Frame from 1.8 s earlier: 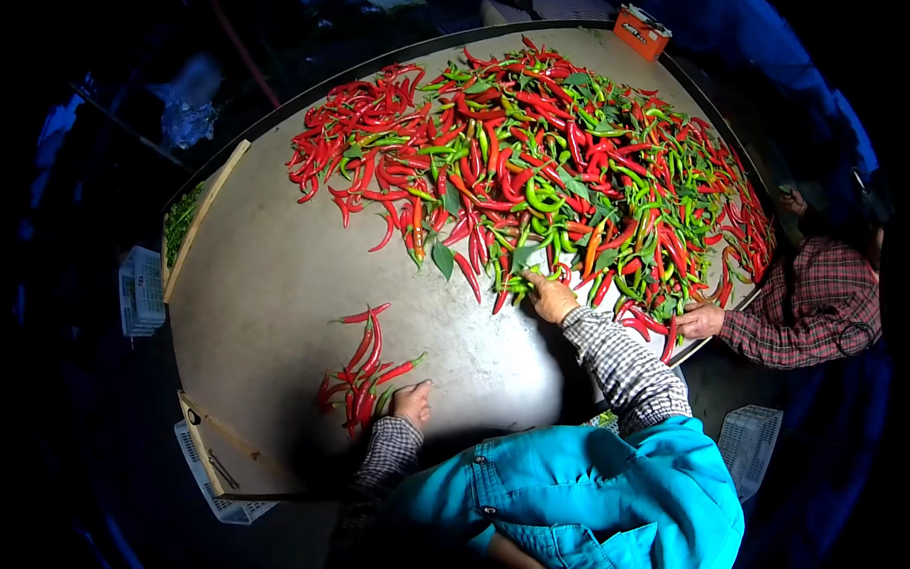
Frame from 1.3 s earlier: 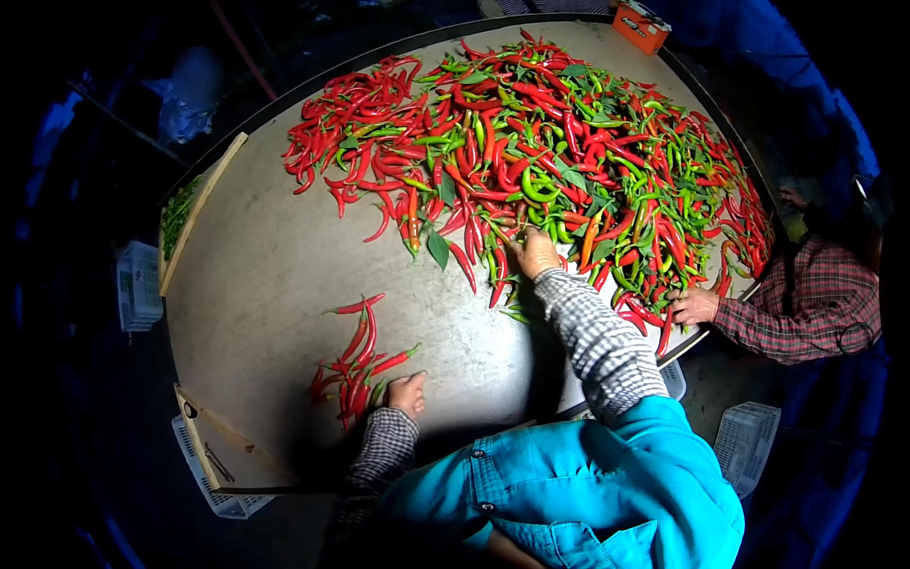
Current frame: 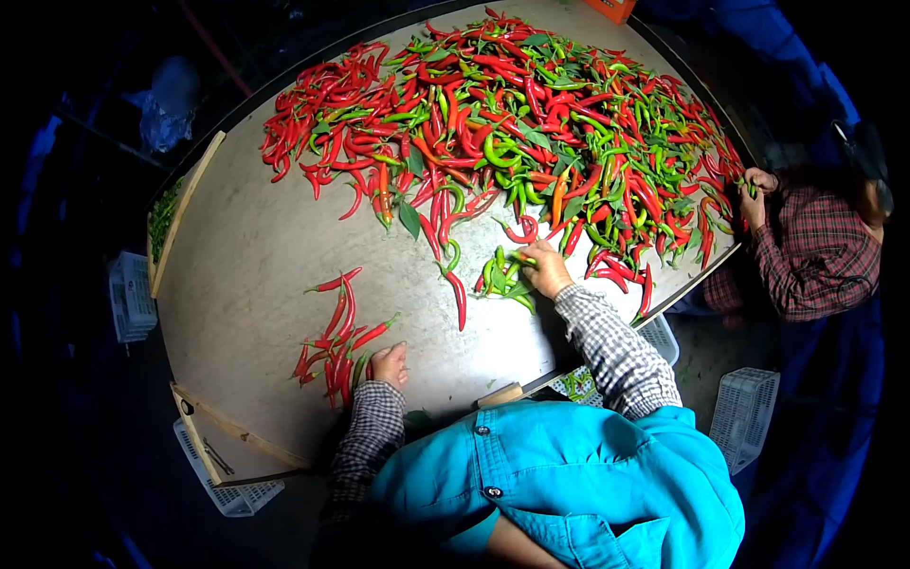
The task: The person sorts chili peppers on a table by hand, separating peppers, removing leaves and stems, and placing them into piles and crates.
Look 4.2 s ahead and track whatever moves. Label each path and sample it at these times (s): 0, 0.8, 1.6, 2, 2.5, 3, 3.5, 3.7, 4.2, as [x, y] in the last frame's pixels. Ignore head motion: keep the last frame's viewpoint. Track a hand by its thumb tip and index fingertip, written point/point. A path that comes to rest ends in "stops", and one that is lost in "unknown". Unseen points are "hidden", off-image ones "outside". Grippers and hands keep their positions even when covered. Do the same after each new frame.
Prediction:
bunch of green chili peppers: [505, 277] [498, 296] [515, 309] [507, 346] [495, 309] [507, 314] [587, 329] [636, 357] hidden
green leaf: hidden hidden [470, 295] [475, 327] [408, 325] [426, 335] [430, 332] [455, 338] [462, 334]
left hand: [404, 343]/[400, 356] [488, 318]/[489, 296] [483, 308]/[479, 310] [485, 347]/[483, 347] [427, 344]/[420, 344] [439, 360]/[432, 356] [436, 359]/[436, 352] [449, 356]/[454, 353] [461, 355]/[460, 356]
right hand: [524, 268]/[522, 250] [506, 272]/[492, 258] [523, 330]/[520, 318] [499, 367]/[500, 360] [508, 324]/[516, 308] [522, 332]/[530, 320] [576, 334]/[577, 331] [624, 356]/[625, 349] [611, 334]/[615, 325]

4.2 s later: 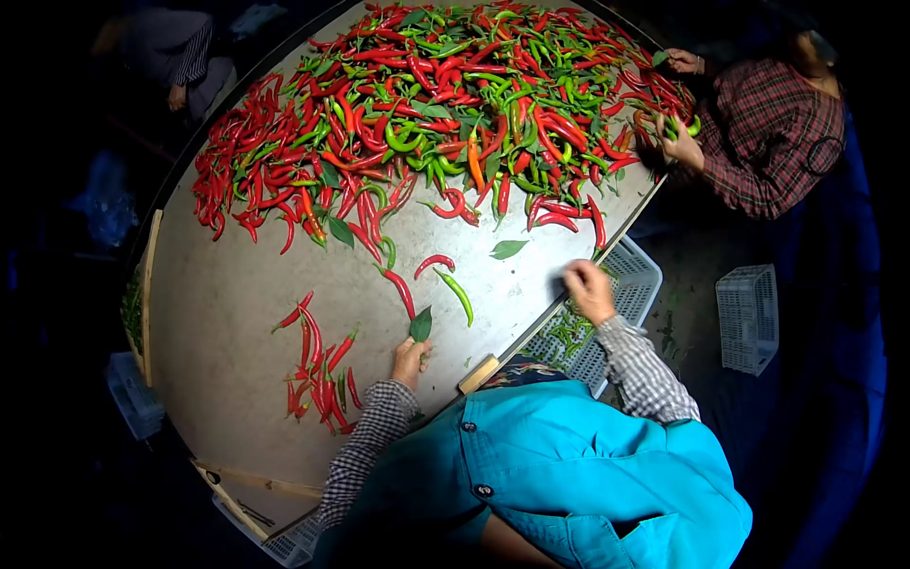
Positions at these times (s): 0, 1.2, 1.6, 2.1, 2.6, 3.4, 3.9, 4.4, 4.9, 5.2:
green leaf: [421, 324] [376, 343] [392, 359] [398, 374] stops
bunch of curved green chili peppers: hidden hidden [460, 194] [411, 153] [400, 170] [448, 236] [553, 267] [591, 300] hidden hidden
bunch of red chili peppers: [569, 216] [569, 216] [569, 216] [569, 216] [569, 216] [569, 216] [569, 216] [569, 216] [559, 215] [512, 262]
left hand: [426, 344]/[426, 346] [360, 351]/[378, 374] [386, 363]/[390, 356] [393, 367]/[392, 362] stops
right hand: [568, 279]/[570, 268] [484, 221]/[486, 200] [468, 203]/[465, 193] [429, 164]/[431, 154] [422, 166]/[424, 161] [471, 222]/[461, 221] [569, 252]/[561, 254] [617, 300]/[621, 280] [567, 227]/[581, 207] [534, 287]/[533, 264]

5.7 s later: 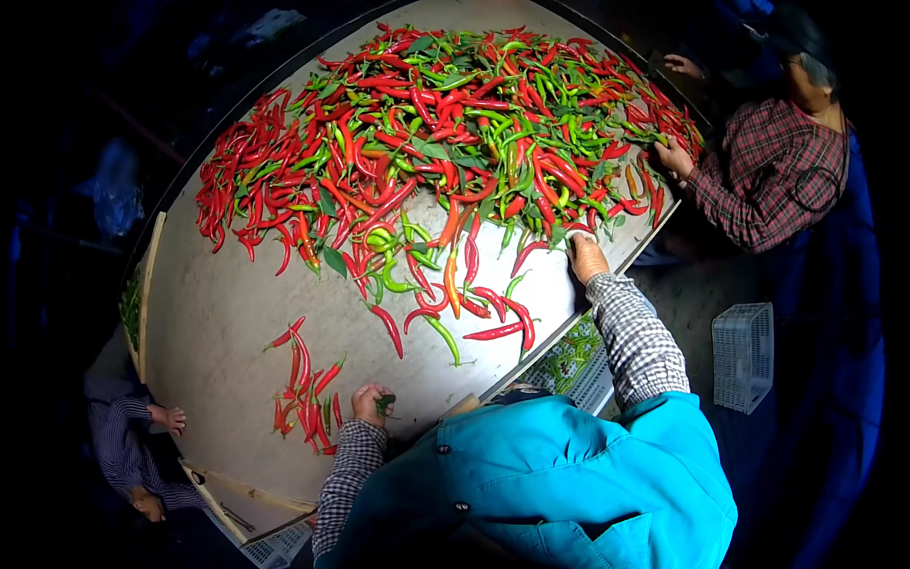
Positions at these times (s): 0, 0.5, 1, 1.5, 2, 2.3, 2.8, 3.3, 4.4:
green leaf: [384, 403] [385, 402] [411, 384] [444, 385] [437, 399] hidden hidden hidden hidden
long light green chili pepper: [445, 337] [445, 337] [445, 337] [445, 337] [445, 337] [445, 337] [435, 328] [396, 379] [560, 355]
bunch of red chili peppers: [505, 317] [505, 317] [505, 317] [505, 317] [505, 317] [505, 317] [505, 317] [429, 363] [457, 360]
small green chili pepper: hidden [560, 237] [563, 261] [487, 354] [512, 293] [509, 292] [555, 246] [445, 356] [578, 327]
orange chili pepper: [451, 282] [451, 282] [451, 282] [451, 282] [451, 282] [451, 282] [451, 282] [451, 282] [432, 290]
left hand: [378, 394]/[380, 390] [378, 396]/[380, 391] [409, 363]/[414, 361] [444, 355]/[449, 367] [440, 370]/[439, 386] [443, 361]/[450, 364] [452, 344]/[441, 349] [410, 389]/[409, 396] [427, 313]/[414, 310]
right hand: [571, 248]/[575, 235] [562, 243]/[563, 230] [552, 262]/[552, 266] [479, 362]/[471, 353] [519, 293]/[513, 285] [519, 293]/[517, 288] [551, 256]/[552, 251] [448, 360]/[449, 357] [566, 328]/[562, 329]

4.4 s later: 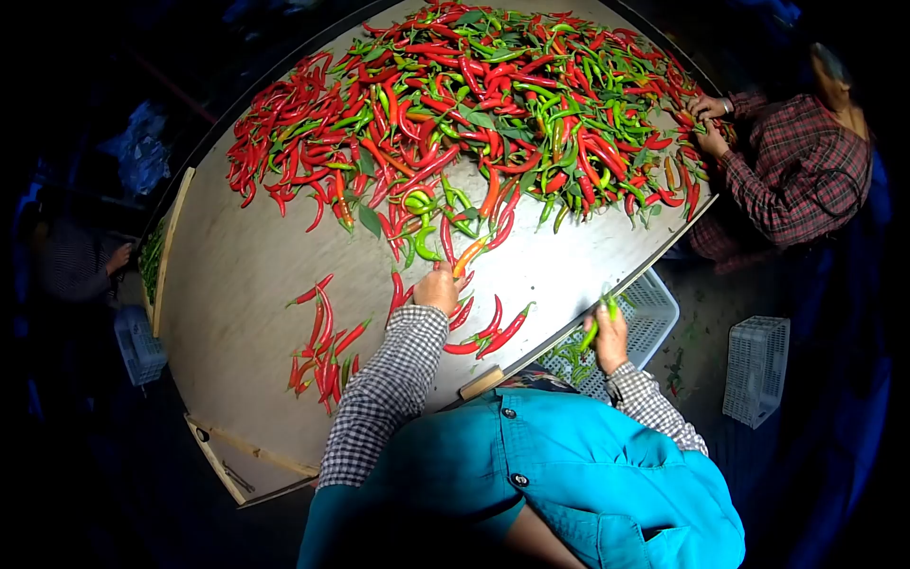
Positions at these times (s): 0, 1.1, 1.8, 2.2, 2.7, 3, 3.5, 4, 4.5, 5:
bunch of red chili peppers: [486, 330] [477, 329] [382, 348] hidden hidden hidden hidden hidden hidden hidden
orange chili pepper: [468, 256] [500, 305] [437, 296] [420, 273] [448, 261] [485, 221] [514, 224] [463, 203] [454, 217] [511, 270]
small pile of red chili peppers: [323, 356] [323, 356] [323, 356] [343, 346] stops
left hand: [461, 279]/[447, 275] [486, 355]/[473, 337] [437, 373]/[433, 357] [419, 345]/[412, 324] stops
right hand: [600, 306]/[595, 308] [506, 316]/[506, 301] [454, 301]/[448, 280] [429, 280]/[427, 277] [469, 269]/[461, 259] [476, 235]/[477, 222] [524, 191]/[516, 189] [464, 218]/[476, 200] [457, 239]/[465, 222] [506, 252]/[497, 260]

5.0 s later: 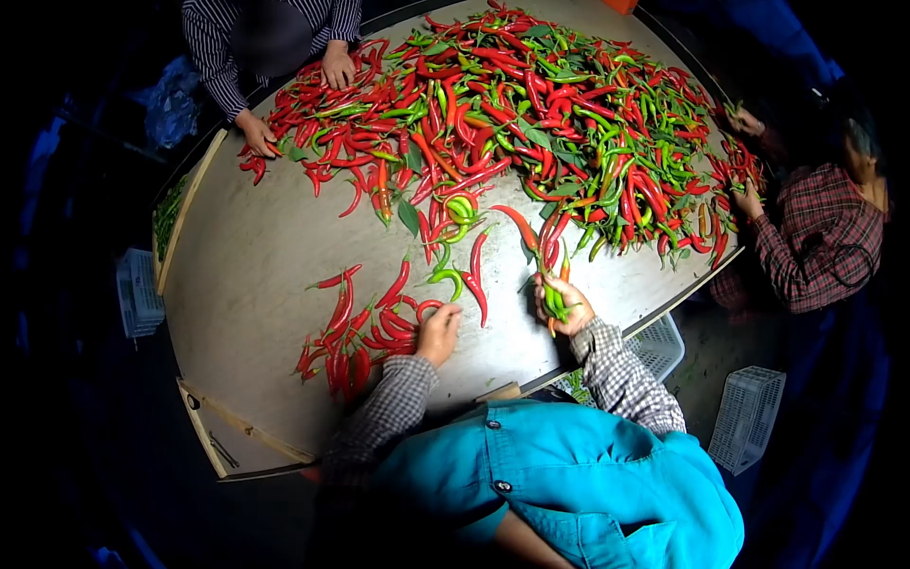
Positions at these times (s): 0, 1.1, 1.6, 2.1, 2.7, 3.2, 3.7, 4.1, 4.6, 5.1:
orange-red chili pepper: [519, 223] [519, 223] [519, 223] [510, 221] [494, 297] [501, 273] [467, 318] hidden hidden hidden
curved green chili pepper: [451, 279] [451, 279] [451, 279] [451, 279] [451, 279] [451, 279] [451, 279] [448, 276] [409, 278] [406, 291]
handful of green chili peppers: [461, 209] [461, 209] [461, 209] [461, 209] [461, 209] [461, 209] [461, 209] [461, 209] [488, 215] [517, 223]
left hand: [457, 316]/[458, 309] [459, 346]/[453, 325] [441, 332]/[430, 314] [458, 357]/[453, 343] [498, 323]/[503, 329] [459, 343]/[460, 356] [424, 313]/[423, 312] [466, 296]/[449, 294] [430, 296]/[418, 293] [423, 305]/[414, 301]
right hand: [549, 276]/[538, 281] [634, 332]/[631, 335] [624, 320]/[630, 317] [528, 244]/[535, 234] [502, 327]/[499, 328] [544, 288]/[534, 259] [485, 374]/[468, 355] [478, 282]/[466, 271] [460, 224]/[461, 194] [514, 234]/[516, 216]

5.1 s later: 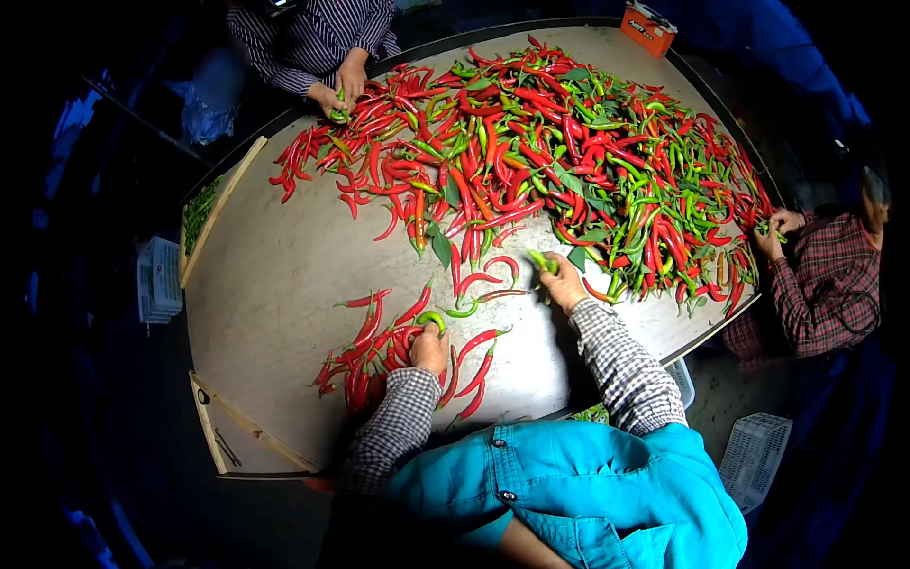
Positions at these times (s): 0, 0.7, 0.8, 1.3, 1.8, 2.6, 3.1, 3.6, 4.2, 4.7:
curved green chili pepper: [432, 320] [444, 318] [446, 318] [454, 317] [509, 335] hidden hidden hidden hidden hidden
handful of green chili peppers: [543, 263] [488, 259] [479, 247] [499, 256] [526, 336] [648, 411] hidden hidden hidden hidden
small pile of red chili peppers: [374, 353] [374, 353] [374, 353] [374, 353] [374, 353] [400, 363] [365, 346] [355, 344] stops
red and orange chili pepper: [599, 293] [599, 293] [599, 293] [599, 293] [599, 293] [599, 293] [599, 293] [594, 289] [589, 361] [663, 404]
left hand: [447, 335]/[438, 330] [458, 337]/[457, 314] [457, 333]/[459, 315] [456, 329]/[450, 321] [509, 354]/[511, 341] [495, 405]/[501, 381] [422, 358]/[412, 329] [451, 358]/[451, 354] [481, 375]/[479, 375] [478, 373]/[479, 373]
right hand: [540, 274]/[543, 257] [495, 274]/[486, 253] [493, 259]/[487, 244] [510, 267]/[508, 255] [513, 346]/[513, 331] [650, 407]/[646, 395] [649, 404]/[656, 401] [602, 302]/[611, 287] [601, 363]/[601, 357] [654, 417]/[661, 408]

